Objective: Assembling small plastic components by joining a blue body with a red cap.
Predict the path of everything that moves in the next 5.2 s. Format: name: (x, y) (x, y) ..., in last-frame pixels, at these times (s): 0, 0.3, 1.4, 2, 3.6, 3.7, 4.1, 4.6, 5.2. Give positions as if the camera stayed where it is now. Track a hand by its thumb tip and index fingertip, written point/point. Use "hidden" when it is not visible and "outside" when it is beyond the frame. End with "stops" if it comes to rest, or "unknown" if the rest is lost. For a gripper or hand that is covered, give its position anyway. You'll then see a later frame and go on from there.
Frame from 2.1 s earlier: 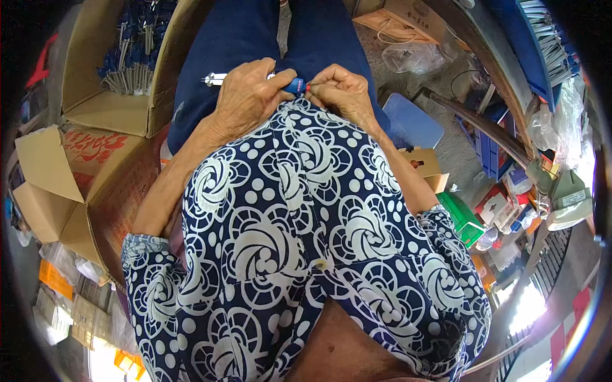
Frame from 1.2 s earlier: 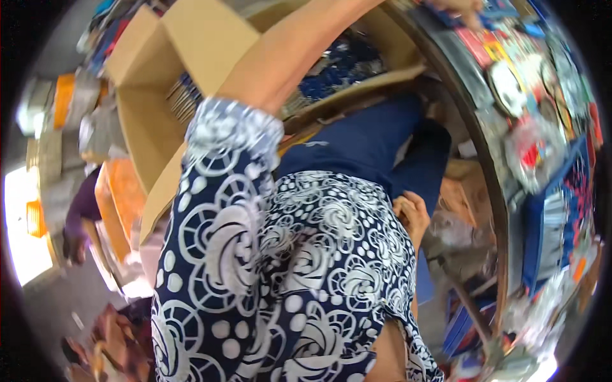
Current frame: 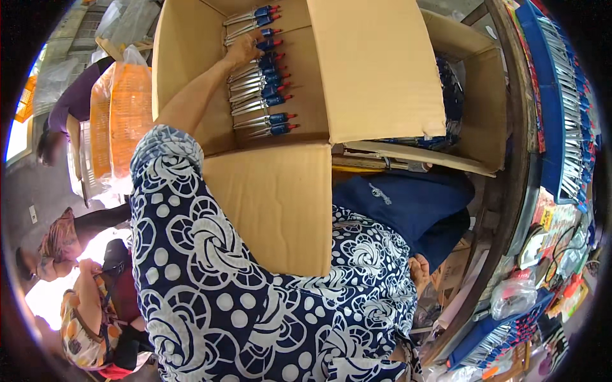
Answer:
blue drawing compass with metal legs and red cap: (256, 46) (256, 45) hidden (265, 34) hidden hidden hidden hidden hidden
left hand: (261, 53)/(260, 40) (259, 58)/(260, 44) outside (267, 46)/(267, 41) unknown
right hand: (415, 262)/(417, 255) (415, 263)/(416, 256) (415, 254)/(418, 246) (417, 260)/(419, 253) (415, 259)/(416, 251) (414, 258)/(416, 250) (409, 259)/(412, 250) (397, 272)/(399, 264) (394, 278)/(396, 271)

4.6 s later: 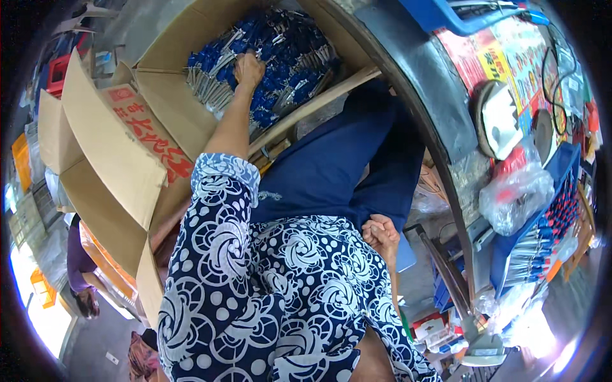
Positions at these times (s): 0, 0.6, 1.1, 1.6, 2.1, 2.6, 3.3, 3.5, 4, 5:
blue drawing compass with metal legs: hidden hidden (250, 44) (449, 90) hidden hidden (449, 97) (442, 113) (437, 141) (433, 171)
small red plastic cap: hidden hidden hidden hidden hidden hidden hidden hidden (500, 159) (459, 177)
left hand: (259, 63)/(255, 57) (267, 70)/(263, 62) (260, 49)/(248, 42) (446, 95)/(456, 82) (470, 79)/(476, 80) (472, 83)/(477, 88) (447, 105)/(451, 88) (438, 122)/(443, 108) (435, 149)/(439, 133) (432, 179)/(441, 167)
right hand: (375, 226)/(374, 216) (375, 234)/(375, 225) (377, 218)/(375, 209) (369, 202)/(365, 194) (366, 200)/(364, 192) (374, 202)/(371, 194) (486, 148)/(487, 145) (485, 147)/(485, 145) (489, 164)/(502, 160) (461, 183)/(463, 171)

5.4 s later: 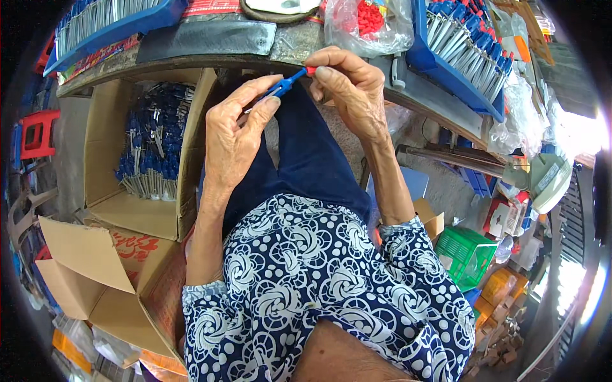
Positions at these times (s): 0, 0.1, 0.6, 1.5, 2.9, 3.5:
blue drawing compass with metal legs: (273, 94) (274, 94) (275, 99) (283, 106) (286, 180) (278, 181)
small red plastic cap: (311, 71) (312, 72) (309, 83) (307, 96) hidden (298, 178)
left hand: (277, 100)/(280, 82) (278, 101)/(280, 82) (275, 108)/(276, 88) (278, 114)/(280, 100) (285, 180)/(287, 175) (279, 180)/(281, 178)
right hand: (319, 72)/(308, 64) (319, 72)/(308, 64) (317, 84)/(308, 74) (310, 95)/(302, 89) unknown

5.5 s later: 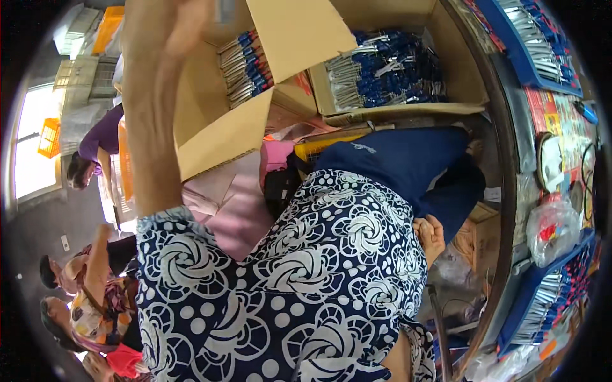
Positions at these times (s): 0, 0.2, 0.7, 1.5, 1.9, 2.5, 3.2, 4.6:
blue drawing compass with metal legs: (222, 10) (204, 15) (246, 56) (243, 67) hidden hidden hidden hidden
right hand: (425, 223)/(428, 217) (426, 224)/(429, 218) (426, 225)/(429, 219) (426, 227)/(428, 222) (425, 224)/(427, 218) (424, 225)/(426, 217) (417, 238)/(417, 233) (417, 233)/(417, 226)

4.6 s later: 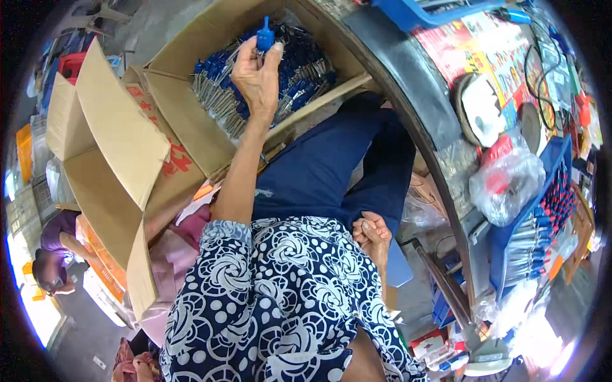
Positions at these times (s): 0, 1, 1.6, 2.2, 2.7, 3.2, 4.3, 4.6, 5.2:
blue drawing compass with metal legs: (263, 46) hidden (466, 96) (457, 88) (416, 123) (416, 139) (413, 166) (413, 169) (415, 177)
small red plastic cap: hidden hidden hidden hidden hidden (506, 154) (448, 174) (448, 177) (447, 184)
left hand: (277, 49)/(267, 41) (476, 93)/(484, 87) (470, 80)/(481, 84) (451, 98)/(470, 85) (417, 141)/(425, 116) (418, 157)/(425, 132) (414, 182)/(423, 160) (412, 182)/(424, 163) (408, 186)/(427, 170)
right hand: (367, 223)/(365, 214) (364, 207)/(360, 199) (367, 207)/(363, 199) (476, 195)/(478, 186) (494, 151)/(497, 146) (504, 161)/(505, 158) (450, 182)/(454, 168) (449, 184)/(452, 171) (451, 190)/(452, 178)

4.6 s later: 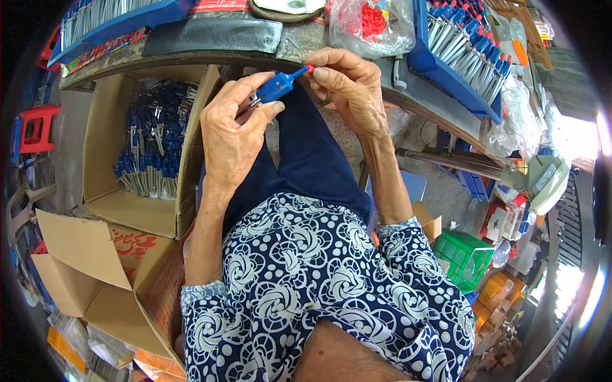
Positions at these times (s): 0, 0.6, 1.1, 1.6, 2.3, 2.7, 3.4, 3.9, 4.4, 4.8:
blue drawing compass with metal legs: (266, 94) (273, 98) (274, 100) (274, 106) (268, 132) (278, 173) (285, 192) stops
small red plastic cap: (311, 69) (315, 74) (313, 78) (311, 87) (306, 123) (312, 172) (310, 192) stops
left hand: (278, 106)/(271, 79) (278, 112)/(275, 81) (279, 113)/(275, 84) (283, 118)/(277, 94) (271, 144)/(275, 119) (278, 181)/(285, 161) (282, 199)/(292, 181) (282, 199)/(287, 181) (288, 198)/(291, 187) (288, 197)/(292, 185)
right hand: (318, 72)/(310, 61) (324, 75)/(315, 65) (320, 76)/(311, 69) (317, 86)/(309, 78) (317, 117)/(303, 114) (319, 167)/(311, 166) (316, 188)/(311, 187) (310, 191)/(307, 186) (309, 194)/(307, 191) (306, 193)/(304, 189)

